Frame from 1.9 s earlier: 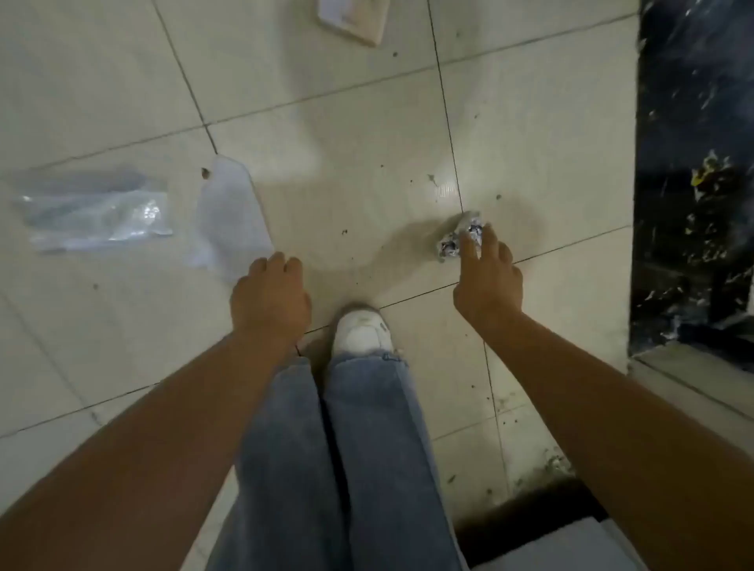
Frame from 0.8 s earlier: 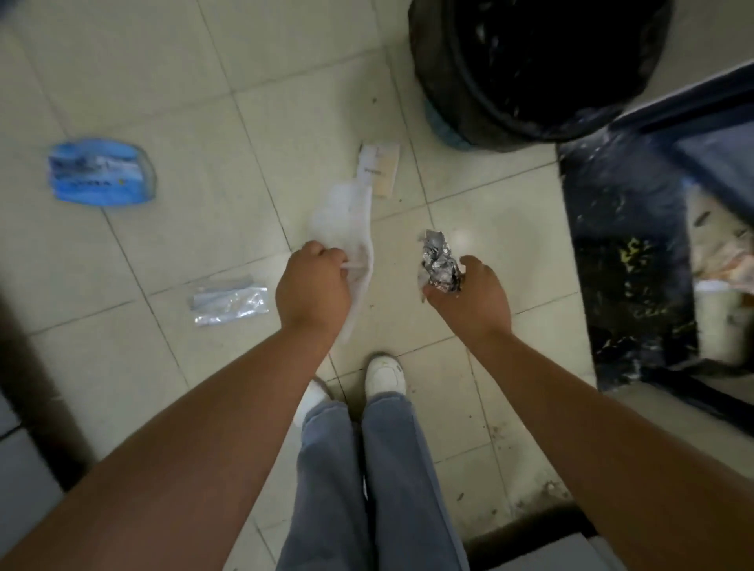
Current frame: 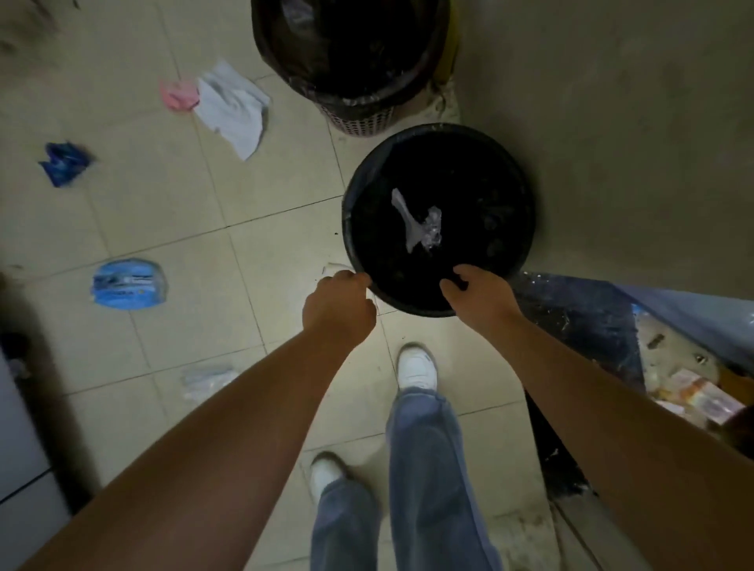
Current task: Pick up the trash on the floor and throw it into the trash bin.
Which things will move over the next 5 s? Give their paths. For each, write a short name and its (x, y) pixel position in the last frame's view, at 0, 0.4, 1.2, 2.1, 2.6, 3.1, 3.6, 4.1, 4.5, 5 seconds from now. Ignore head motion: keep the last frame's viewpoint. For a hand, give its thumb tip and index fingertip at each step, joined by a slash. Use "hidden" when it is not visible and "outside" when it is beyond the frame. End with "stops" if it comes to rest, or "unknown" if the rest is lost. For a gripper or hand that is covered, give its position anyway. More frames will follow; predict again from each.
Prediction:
small clear zip bag: (210, 381) (210, 381) (210, 381) (263, 306) (262, 317) (305, 213) (344, 217) hidden hidden hidden
white and yellow paper packet: (337, 272) (337, 272) (337, 272) (337, 281) (323, 291) (378, 235) (370, 227) hidden hidden hidden
light blue plastic package: (128, 285) (128, 285) (128, 285) (128, 285) (128, 285) (128, 285) (128, 285) (128, 285) (128, 285) (147, 283)
left hand: (364, 297)/(363, 276) (211, 357)/(193, 320) (185, 407)/(168, 385) (254, 306)/(257, 298) (251, 301)/(259, 297) (267, 224)/(285, 216) (220, 247)/(222, 207) outside (10, 299)/(0, 293) (99, 288)/(108, 286)
right hand: (441, 280)/(453, 265) (275, 328)/(277, 274) (211, 377)/(212, 350) (316, 296)/(344, 283) (326, 306)/(330, 296) (377, 262)/(379, 253) (334, 277)/(364, 254) outside (25, 217)/(35, 185) (82, 180)/(83, 162)

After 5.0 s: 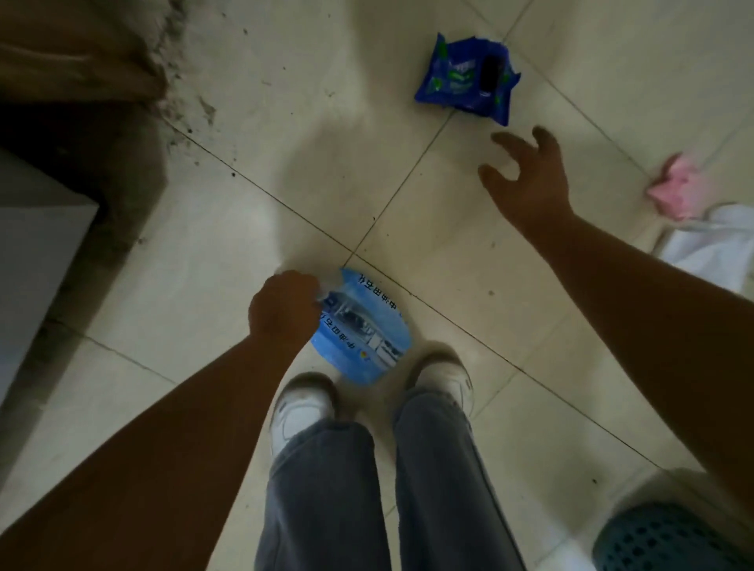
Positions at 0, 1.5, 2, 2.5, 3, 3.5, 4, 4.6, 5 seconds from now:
light blue plastic package: (357, 325) outside outside stops
dark blue wrapper: (469, 79) outside outside outside hidden hidden hidden hidden hidden
crumpled pink paper: (676, 188) (676, 188) (676, 188) (676, 188) (691, 193) outside hidden outside outside
wide white tissue: (705, 257) (705, 257) (705, 257) (705, 257) (658, 276) outside outside outside outside
left hand: (309, 297)/(311, 288) outside outside outside (682, 222)/(670, 202) outside unknown
right hand: (480, 164)/(498, 127) outside outside outside (726, 275)/(710, 281) outside outside outside outside

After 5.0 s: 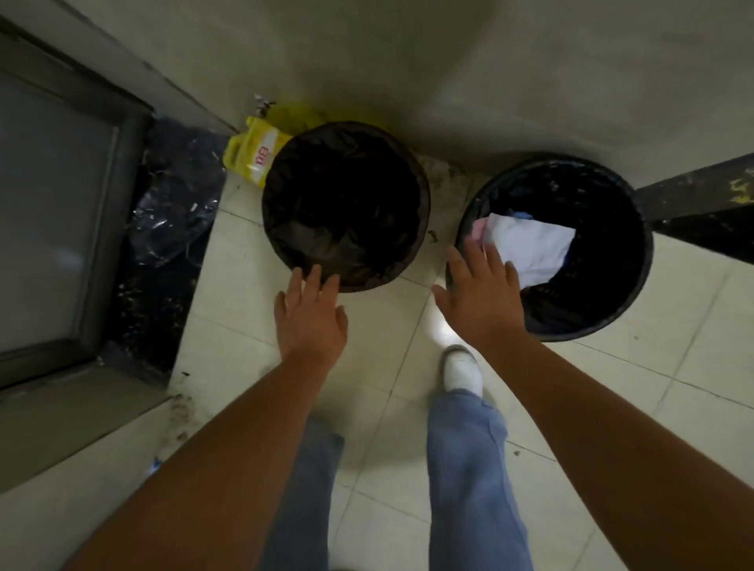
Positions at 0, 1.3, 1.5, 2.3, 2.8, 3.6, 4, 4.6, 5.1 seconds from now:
folded white tissue: hidden (306, 309) (265, 297) (236, 270) (277, 237) (634, 304) (557, 305) (559, 288) hidden
large clear plastic bag: (177, 200) (177, 200) (177, 200) (166, 223) (116, 134) (582, 221) (570, 216) (581, 225) outside
left hand: (339, 301)/(330, 264) (198, 289)/(199, 269) (184, 266)/(182, 246) (150, 258)/(160, 236) (83, 197)/(127, 191) (569, 258)/(569, 264) (548, 233)/(554, 231) (528, 249)/(538, 242) outside
right hand: (434, 282)/(449, 240) (272, 322)/(282, 317) (242, 286)/(251, 284) (218, 264)/(221, 245) (249, 229)/(266, 219) (657, 329)/(647, 311) (573, 299)/(579, 283) (558, 294)/(580, 290) outside

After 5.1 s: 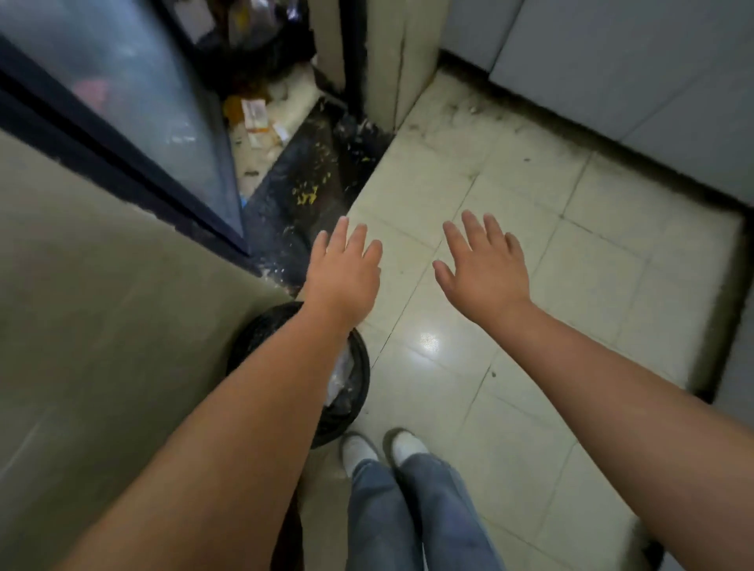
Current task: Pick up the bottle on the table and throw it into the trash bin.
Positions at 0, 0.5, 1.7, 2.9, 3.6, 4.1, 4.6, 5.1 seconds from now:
clear bottle with white label: hidden hidden outside hidden hidden outside outside (270, 541)
bottle with red and blue label: hidden hidden hidden hidden hidden outside outside (240, 523)

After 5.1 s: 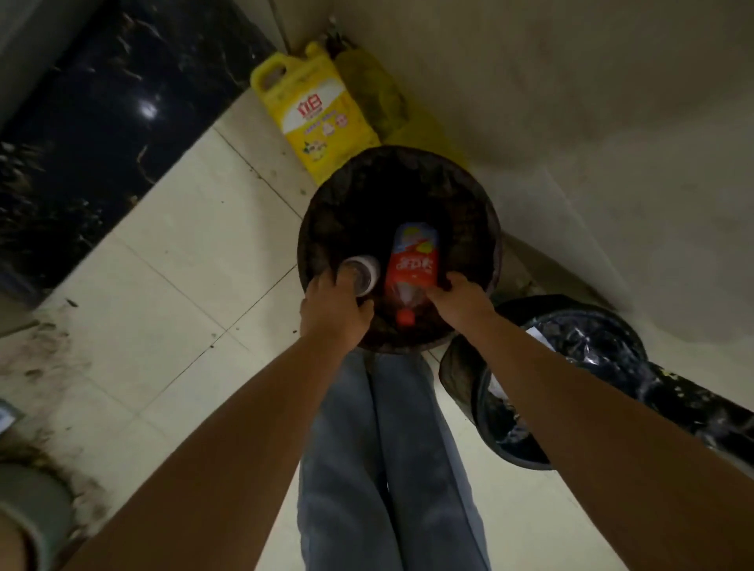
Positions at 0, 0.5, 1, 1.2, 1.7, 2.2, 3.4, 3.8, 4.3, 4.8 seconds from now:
clear bottle with white label: (359, 274) (367, 234) stops
left hand: (368, 298)/(345, 265) outside unknown
right hand: (431, 287)/(447, 274) (108, 210)/(92, 1) unknown

